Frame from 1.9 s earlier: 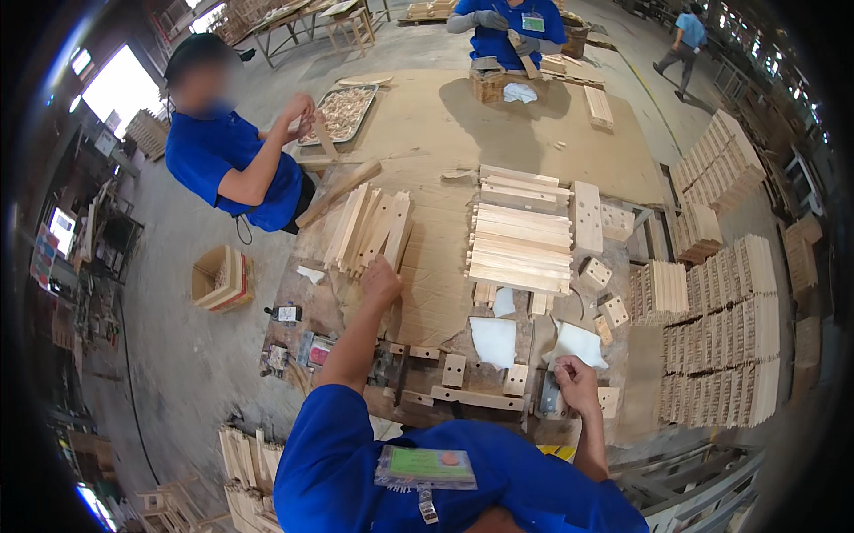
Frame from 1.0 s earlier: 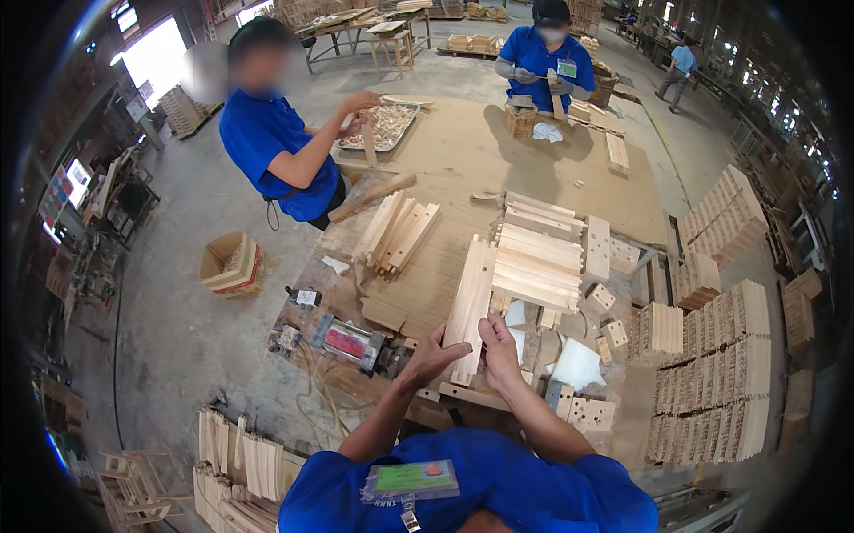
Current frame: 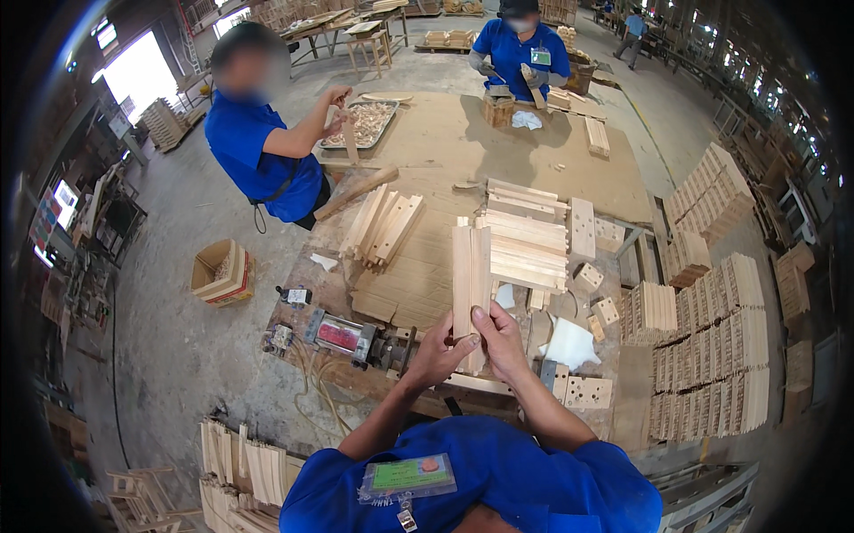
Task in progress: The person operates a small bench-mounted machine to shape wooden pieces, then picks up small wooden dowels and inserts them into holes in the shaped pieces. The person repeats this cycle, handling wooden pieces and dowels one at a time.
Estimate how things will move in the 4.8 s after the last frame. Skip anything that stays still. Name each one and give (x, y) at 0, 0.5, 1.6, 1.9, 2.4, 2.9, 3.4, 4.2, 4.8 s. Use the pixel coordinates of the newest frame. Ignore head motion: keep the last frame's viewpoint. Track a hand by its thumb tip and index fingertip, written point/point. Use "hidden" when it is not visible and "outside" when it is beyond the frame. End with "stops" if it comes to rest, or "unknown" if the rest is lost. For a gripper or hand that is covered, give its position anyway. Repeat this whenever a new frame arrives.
bundle of pale wooden slats: (471, 290) (471, 296) (483, 345) (465, 363) (477, 368) (476, 370) (480, 369) (479, 367) (484, 356)
left hand: (476, 339)/(472, 309) (481, 345)/(470, 305) (387, 348)/(375, 337) (292, 348)/(283, 344) (271, 350)/(263, 356) (267, 333)/(265, 341) (266, 338)/(268, 345) (273, 337)/(267, 346) (265, 334)/(271, 345)
right hand: (476, 310)/(467, 300) (475, 317)/(479, 292) (494, 366)/(495, 343) (478, 376)/(479, 358) (485, 381)/(489, 363) (484, 382)/(490, 364) (487, 383)/(492, 363) (487, 380)/(492, 364) (489, 370)/(491, 347)

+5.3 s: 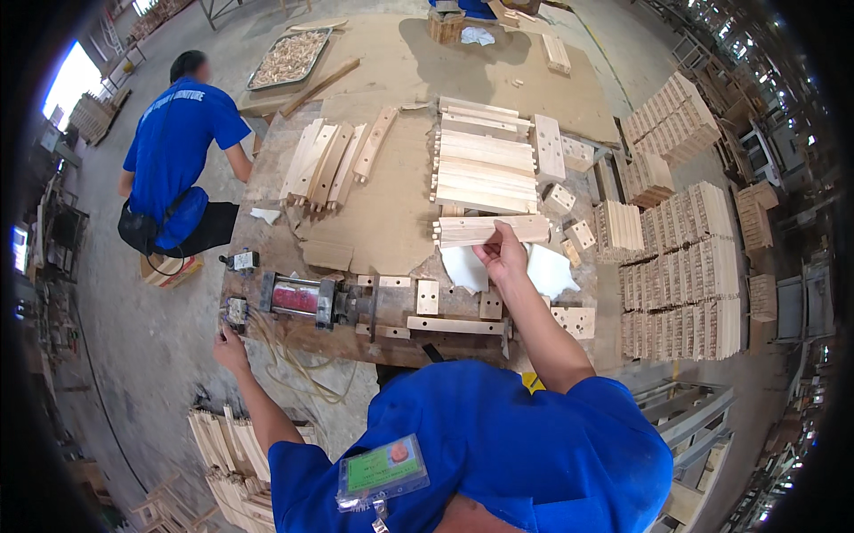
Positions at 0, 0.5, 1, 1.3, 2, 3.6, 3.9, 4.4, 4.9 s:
bundle of pale wooden slats: (491, 231) (486, 222) (485, 217) (483, 218) (474, 218) (483, 219) stops
bundle of pale wooden slats: (366, 152) (366, 152) (366, 152) (366, 152) (366, 152) (368, 148) (398, 162) (398, 171) (446, 251)
left hand: (219, 308)/(229, 320) (218, 311)/(229, 324) (219, 307)/(225, 318) (220, 312)/(208, 323) (408, 204)/(403, 195) (391, 167)/(369, 182) (405, 188)/(393, 195) (377, 221)/(372, 213) (423, 274)/(421, 264)
right hand: (497, 219)/(491, 226) (488, 208)/(487, 220) (480, 215)/(475, 221) (510, 235)/(510, 235) (516, 226)/(526, 215) (530, 250)/(531, 245) (523, 253)/(526, 246) (481, 251)/(482, 237) (451, 255)/(449, 240)

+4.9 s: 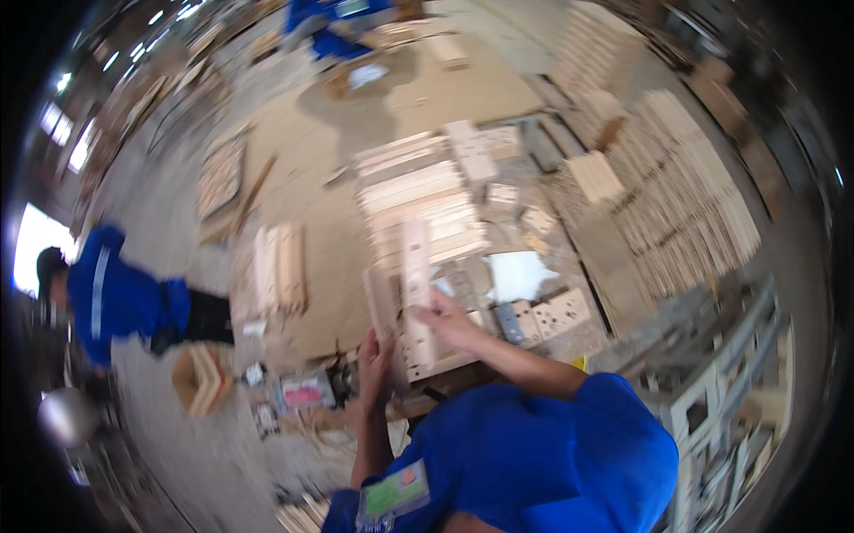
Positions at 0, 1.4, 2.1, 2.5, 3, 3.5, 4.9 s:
bundle of pale wooden slats: (404, 304) (418, 320) (408, 322) (423, 349) (436, 349) stops
left hand: (392, 334)/(390, 323) (420, 317)/(415, 305) (420, 321)/(415, 319) (324, 378)/(323, 371) (254, 424)/(252, 433) (258, 418)/(259, 426) (246, 422)/(257, 421)
right hand: (410, 307)/(406, 291) (429, 333)/(424, 304) (439, 343)/(422, 306) (445, 352)/(435, 335) (457, 355)/(450, 336) stops

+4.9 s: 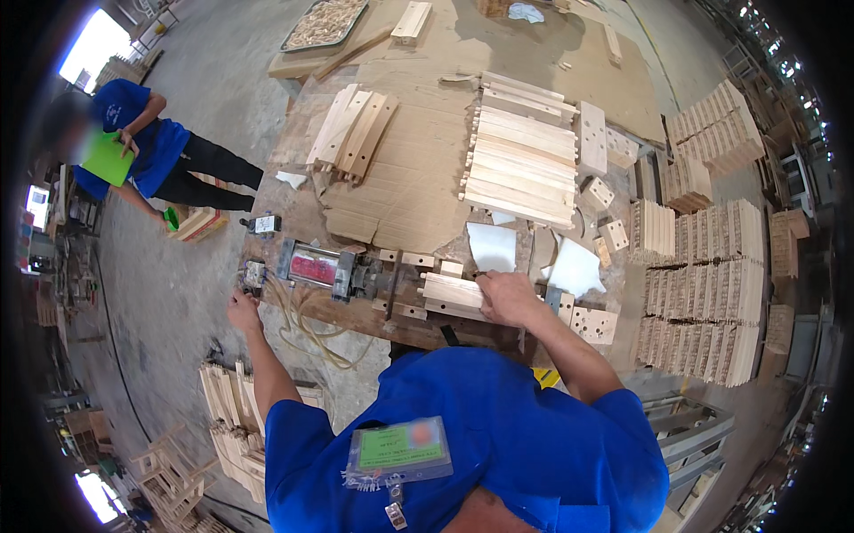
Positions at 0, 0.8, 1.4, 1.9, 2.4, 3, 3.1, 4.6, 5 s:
bundle of pale wooden slats: (474, 294) (571, 171) stops
bundle of pale wooden slats: (367, 136) (367, 136) (367, 136) (367, 136) (367, 136) (368, 130) (366, 131) (426, 234) (368, 278)
left hand: (231, 276)/(242, 279) (232, 269)/(240, 283) (231, 270)/(240, 282) (235, 271)/(239, 286) (315, 183)/(302, 179) (385, 146)/(357, 132) (377, 159)/(353, 149) (439, 275)/(422, 233) (387, 311)/(370, 270)
right hand: (489, 306)/(487, 290) (558, 167)/(584, 170) (551, 167)/(584, 170) (551, 166)/(582, 169) (577, 204)/(593, 197) (594, 276)/(599, 269) (594, 272)/(597, 265) (443, 245)/(443, 232) (380, 296)/(378, 276)

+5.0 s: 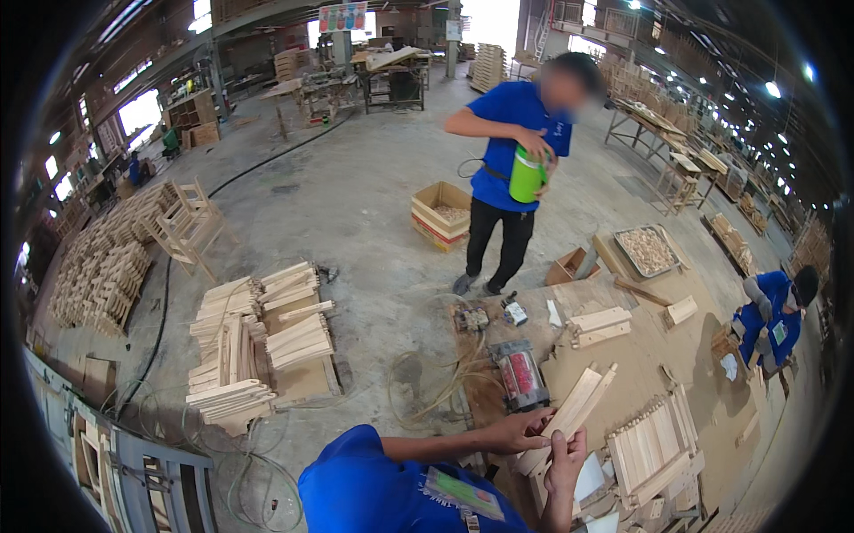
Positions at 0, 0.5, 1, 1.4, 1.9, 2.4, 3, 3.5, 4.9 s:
bundle of pale wooden slats: (567, 417) (500, 404) (541, 398) (559, 428) (562, 456) (546, 475) (551, 488) (552, 492) (545, 490)
left hand: (549, 440)/(560, 414) (504, 390)/(510, 380) (553, 399)/(554, 387) (579, 419)/(578, 410) (555, 433)/(555, 422) (468, 308)/(461, 303) (465, 308)/(453, 309) (468, 312)/(455, 311) (483, 306)/(474, 316)
right hand: (559, 431)/(566, 421) (496, 426)/(501, 403) (525, 434)/(563, 406) (543, 459)/(582, 437) (557, 475)/(583, 456) (540, 484)/(558, 471) (537, 481)/(572, 472) (536, 481)/(573, 475) (541, 496)/(560, 489)

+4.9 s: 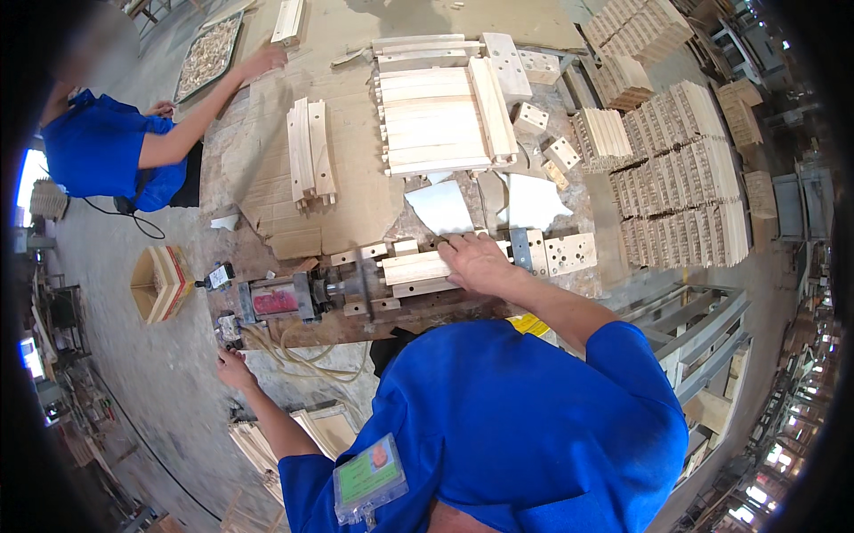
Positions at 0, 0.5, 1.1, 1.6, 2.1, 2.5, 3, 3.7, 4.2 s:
bundle of pale wooden slats: (444, 264) (419, 230) (419, 102) (410, 99) (405, 89) (410, 102) (397, 118) (453, 101) (468, 103)
right hand: (449, 279)/(447, 251) (433, 240)/(439, 228) (432, 63)/(404, 88) (425, 64)/(395, 83) (405, 93)/(400, 91) (397, 144)/(421, 97) (396, 154)/(419, 104) (437, 104)/(466, 95) (457, 107)/(479, 98)

